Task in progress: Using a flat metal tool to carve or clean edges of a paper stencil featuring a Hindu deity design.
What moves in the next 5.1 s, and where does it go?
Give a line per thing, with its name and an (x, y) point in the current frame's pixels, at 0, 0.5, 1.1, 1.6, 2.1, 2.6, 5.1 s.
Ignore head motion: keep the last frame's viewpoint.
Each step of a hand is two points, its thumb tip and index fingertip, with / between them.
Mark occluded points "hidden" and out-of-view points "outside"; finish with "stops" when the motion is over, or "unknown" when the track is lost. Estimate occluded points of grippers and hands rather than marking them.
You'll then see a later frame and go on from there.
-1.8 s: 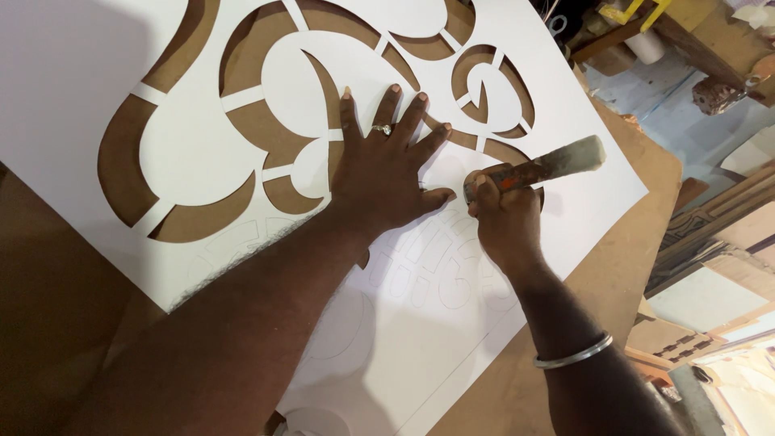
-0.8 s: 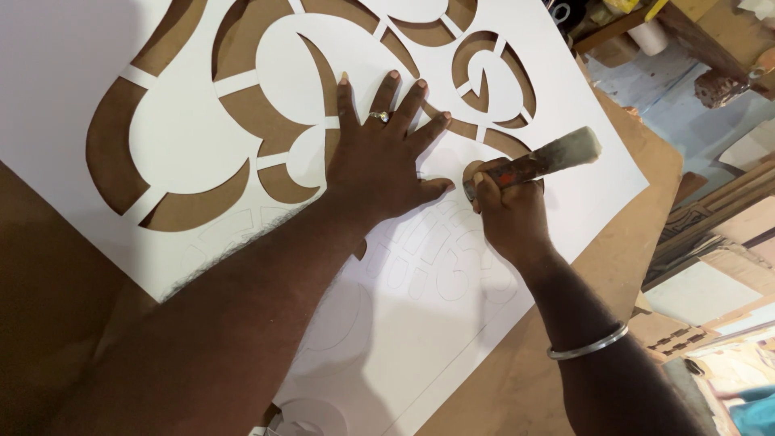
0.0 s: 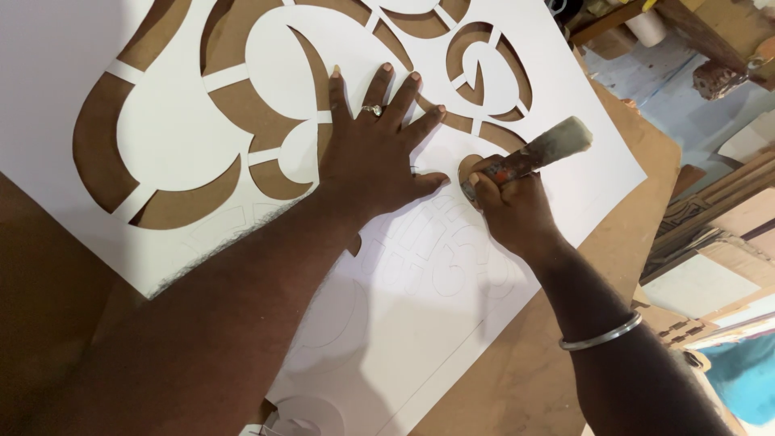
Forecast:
white paper stencil sheet: (318, 70) (318, 70) (326, 51) (305, 50) (303, 38) (279, 59) (271, 52)
flat metal cutting blade: (528, 159) (530, 162) (643, 267) (625, 271) (629, 264) (603, 234) (455, 223)
left hand: (443, 184)/(440, 108) (444, 184)/(441, 108) (451, 192)/(460, 135) (455, 195)/(459, 154) (467, 220)/(471, 161) (218, 315)/(202, 270) (241, 326)/(239, 275)
right hand: (476, 177)/(473, 190) (483, 186)/(478, 191) (595, 227)/(583, 219) (586, 245)/(571, 231) (601, 233)/(583, 217) (574, 206)/(558, 198) (456, 231)/(444, 237)

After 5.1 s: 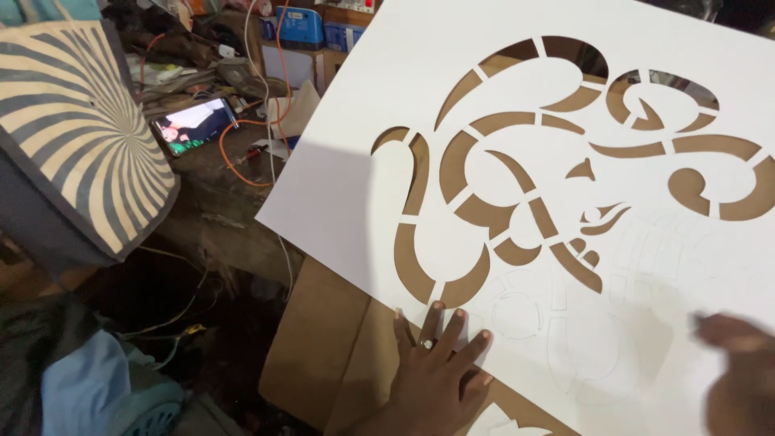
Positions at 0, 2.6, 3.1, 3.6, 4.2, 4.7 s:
white paper stencil sheet: (518, 172) (539, 179) (533, 218) (506, 215) stops
flat metal cutting blade: (714, 325) hidden hidden outside outside outside
left hand: (484, 380)/(485, 337) (500, 381)/(501, 343) (521, 399)/(542, 358) (582, 362)/(598, 317) (589, 357)/(603, 313) (589, 359)/(605, 312)

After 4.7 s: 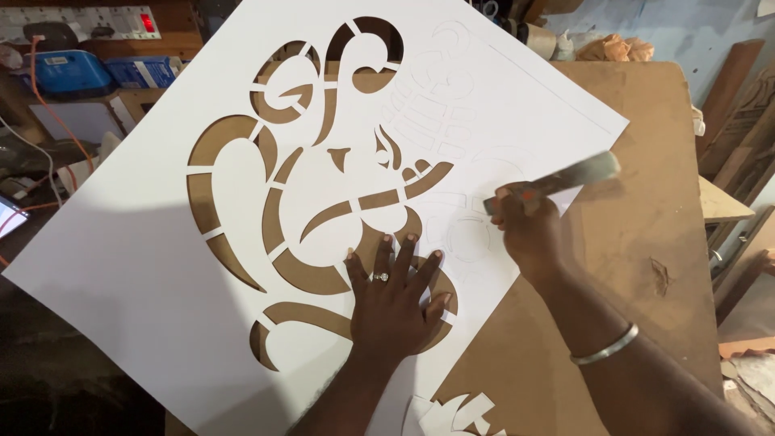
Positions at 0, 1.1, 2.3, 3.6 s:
flat metal cutting blade: (552, 184) (530, 165) (522, 172) (537, 167)
right hand: (506, 195)/(500, 198) (493, 185)/(489, 194) (492, 196)/(490, 213) (499, 190)/(496, 196)

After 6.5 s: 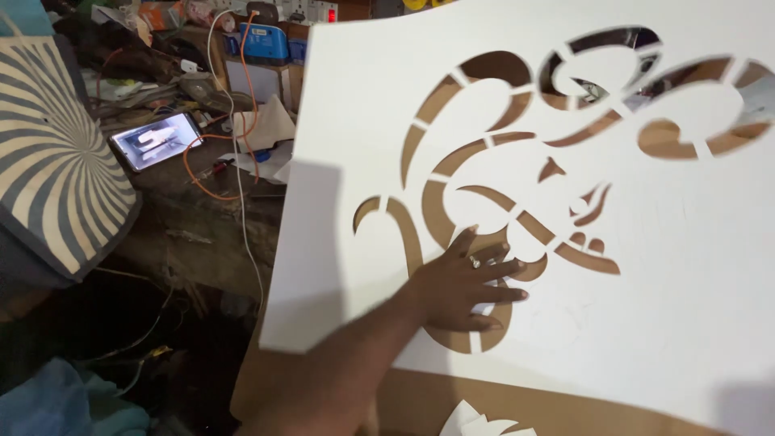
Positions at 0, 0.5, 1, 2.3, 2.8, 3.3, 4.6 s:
white paper stencil sheet: (493, 196) (487, 161) (487, 160) (498, 174) stops
flat metal cutting blade: hidden hidden hidden (593, 229) (574, 217) (577, 216) (588, 230)
left hand: (495, 323)/(523, 291) (522, 280)/(535, 241) (533, 283)/(537, 236) (521, 271)/(523, 232) (522, 276)/(522, 234) (521, 276)/(522, 237) (520, 278)/(519, 241)

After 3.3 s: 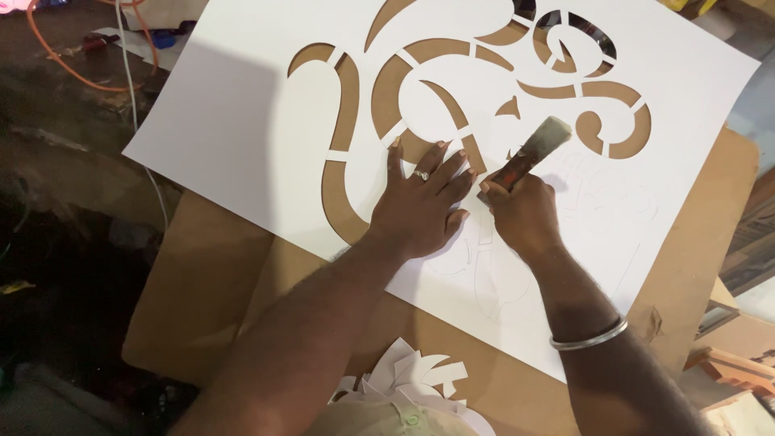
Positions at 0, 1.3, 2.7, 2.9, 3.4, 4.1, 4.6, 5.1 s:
flat metal cutting blade: (524, 160) (530, 175) (531, 196) (531, 198) (531, 210) (529, 220) (529, 222) (546, 185)
right hand: (484, 185)/(487, 193) (489, 197)/(490, 210) (485, 215)/(488, 224) (486, 218)/(488, 227) (487, 228)/(488, 236) (484, 238)/(486, 244) (486, 243)/(486, 246) (498, 202)/(496, 203)

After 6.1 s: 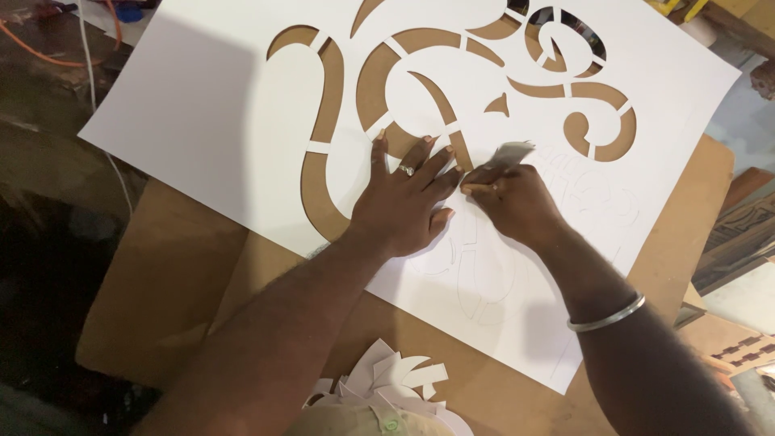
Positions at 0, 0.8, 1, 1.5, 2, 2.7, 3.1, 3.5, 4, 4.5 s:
flat metal cutting blade: (495, 167) (496, 158) (498, 158) (504, 161) (508, 166) (518, 176) (523, 183) (522, 192) (520, 202) (519, 212)
right hand: (472, 187)/(470, 188) (470, 189)/(482, 199) (470, 190)/(479, 196) (471, 192)/(479, 203) (472, 193)/(481, 204) (478, 199)/(484, 208) (481, 208)/(490, 227) (478, 214)/(489, 236) (478, 221)/(482, 239) (477, 232)/(480, 240)

